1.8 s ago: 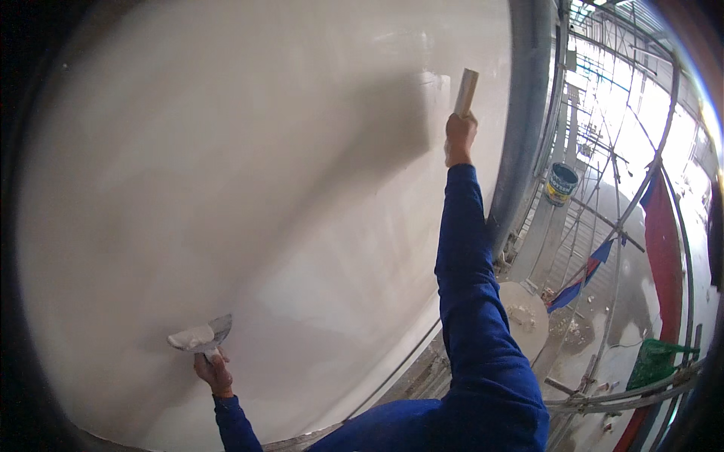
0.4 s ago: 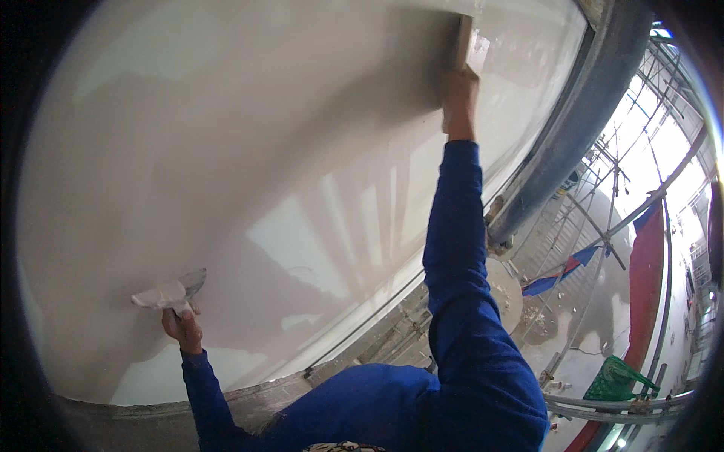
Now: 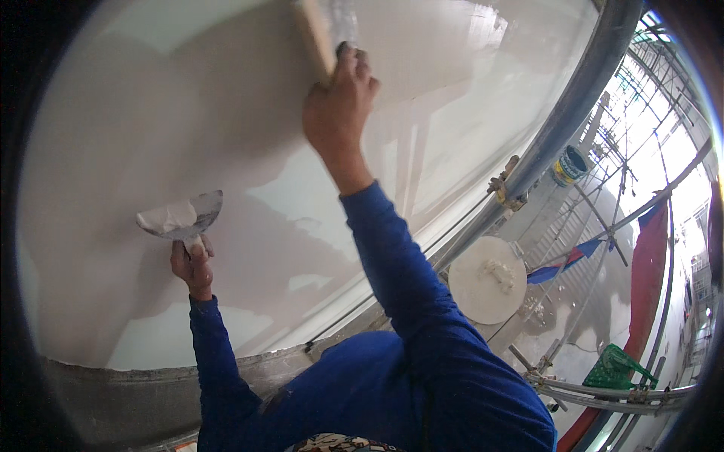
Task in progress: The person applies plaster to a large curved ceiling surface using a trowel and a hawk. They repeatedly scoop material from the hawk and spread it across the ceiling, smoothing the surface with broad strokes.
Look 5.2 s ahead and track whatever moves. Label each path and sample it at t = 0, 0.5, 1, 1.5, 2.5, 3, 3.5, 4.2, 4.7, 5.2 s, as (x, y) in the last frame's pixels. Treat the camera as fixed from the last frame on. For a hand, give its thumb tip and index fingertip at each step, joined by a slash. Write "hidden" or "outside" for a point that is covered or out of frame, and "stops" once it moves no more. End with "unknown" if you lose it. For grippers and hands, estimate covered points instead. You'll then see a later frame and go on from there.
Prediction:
wide rectangular plastering blade with wooden grip: (331, 36) (240, 209) (357, 298) (416, 222) (377, 245) (419, 174) (510, 13) outside outside outside
metal putty knife with rounded blade: (183, 220) (157, 277) (300, 302) (290, 235) (262, 215) (251, 206) (160, 218) (151, 231) (153, 242) (151, 241)
left hand: (194, 252)/(195, 236) (177, 302)/(184, 289) (309, 288)/(313, 289) (285, 274)/(291, 268) (337, 239)/(339, 216) (256, 233)/(248, 217) (185, 238)/(176, 223) (180, 248)/(166, 229) (184, 252)/(170, 236) (178, 252)/(165, 234)
right hand: (325, 89)/(350, 48) (276, 237)/(260, 192) (374, 303)/(348, 291) (429, 241)/(424, 223) (402, 246)/(380, 234) (433, 190)/(417, 175) (505, 19)/(508, 17) (417, 10)/outside outside outside

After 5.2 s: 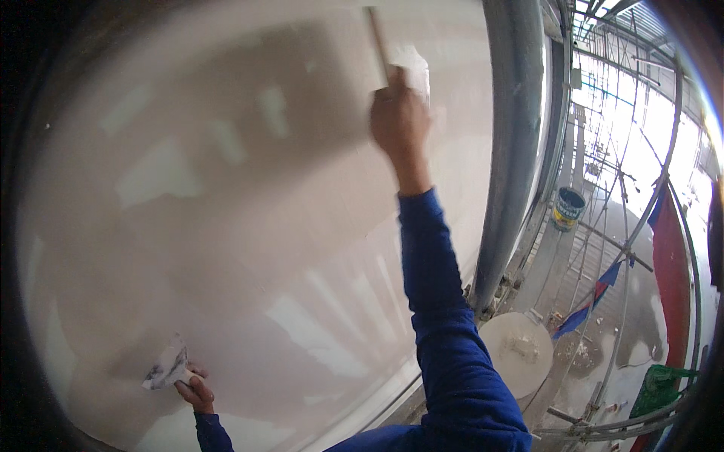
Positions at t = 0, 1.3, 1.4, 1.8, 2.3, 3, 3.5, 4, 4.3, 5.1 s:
wide rectangular plastering blade with wooden grip: (382, 59) (448, 50) (446, 51) (377, 69) (441, 74) (433, 84) (406, 78) (428, 79) (324, 115) (362, 307)
metal putty knife with rounded blade: (170, 367) (177, 368) (178, 370) (171, 371) (176, 371) (168, 390) (177, 378) (182, 379) (180, 379) (281, 360)
left hand: (192, 379)/(181, 362) (199, 379)/(189, 363) (201, 382)/(190, 367) (201, 384)/(187, 366) (199, 379)/(189, 366) (187, 392)/(178, 375) (199, 383)/(182, 367) (204, 384)/(197, 370) (204, 384)/(199, 372) (272, 390)/(279, 389)
right hand: (384, 94)/(396, 73) (444, 64)/(452, 59) (442, 64)/(448, 60) (370, 100)/(387, 79) (437, 100)/(447, 82) (423, 105)/(435, 92) (396, 113)/(412, 88) (417, 101)/(429, 88) (319, 160)/(337, 128) (356, 339)/(353, 324)

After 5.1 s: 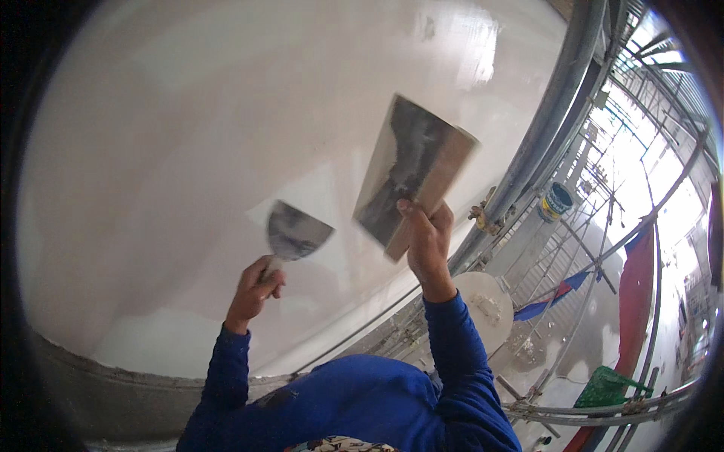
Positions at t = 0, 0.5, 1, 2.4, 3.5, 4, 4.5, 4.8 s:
wide rectangular plastering blade with wooden grip: (414, 175) (369, 269) (424, 182) (448, 20) (364, 269) (399, 195) outside outside
metal putty knife with rounded blade: (294, 235) (330, 245) (224, 200) (167, 211) (320, 215) (307, 214) (197, 229) (191, 235)
left hand: (278, 266)/(281, 270) (315, 272)/(319, 283) (222, 243)/(223, 242) (186, 238)/(176, 214) (304, 240)/(303, 220) (281, 232)/(284, 213) (220, 224)/(214, 213) (215, 230)/(210, 221)
right hand: (402, 204)/(398, 193) (390, 280)/(364, 261) (418, 207)/(423, 190) (433, 42)/(448, 30) (387, 268)/(374, 259) (413, 221)/(406, 207) outside outside

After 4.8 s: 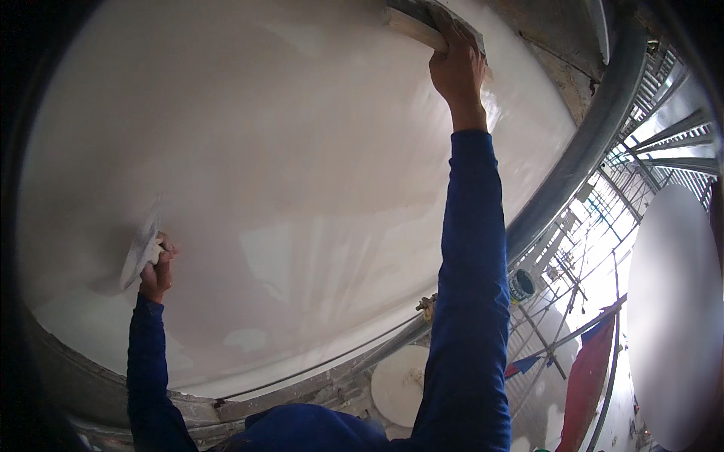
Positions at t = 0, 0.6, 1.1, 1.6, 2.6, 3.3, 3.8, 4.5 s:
wide rectangular plastering blade with wooden grip: (430, 28) (359, 208) outside (419, 44) (326, 274) outside (324, 115) (341, 298)
metal putty knife with rounded blade: (141, 251) (135, 242) (152, 256) (138, 270) (119, 250) (167, 258) (151, 277) (250, 282)
left hand: (165, 255)/(163, 242) (163, 253)/(160, 240) (170, 260)/(167, 245) (161, 268)/(160, 256) (150, 256)/(150, 244) (175, 246)/(174, 247) (173, 265)/(168, 254) (225, 310)/(230, 313)
right hand: (443, 45)/(433, 10) (368, 218)/(359, 185) (470, 13)/outside (437, 70)/(425, 29) (332, 288)/(325, 264) outside (336, 153)/(334, 101) (329, 325)/(328, 312)

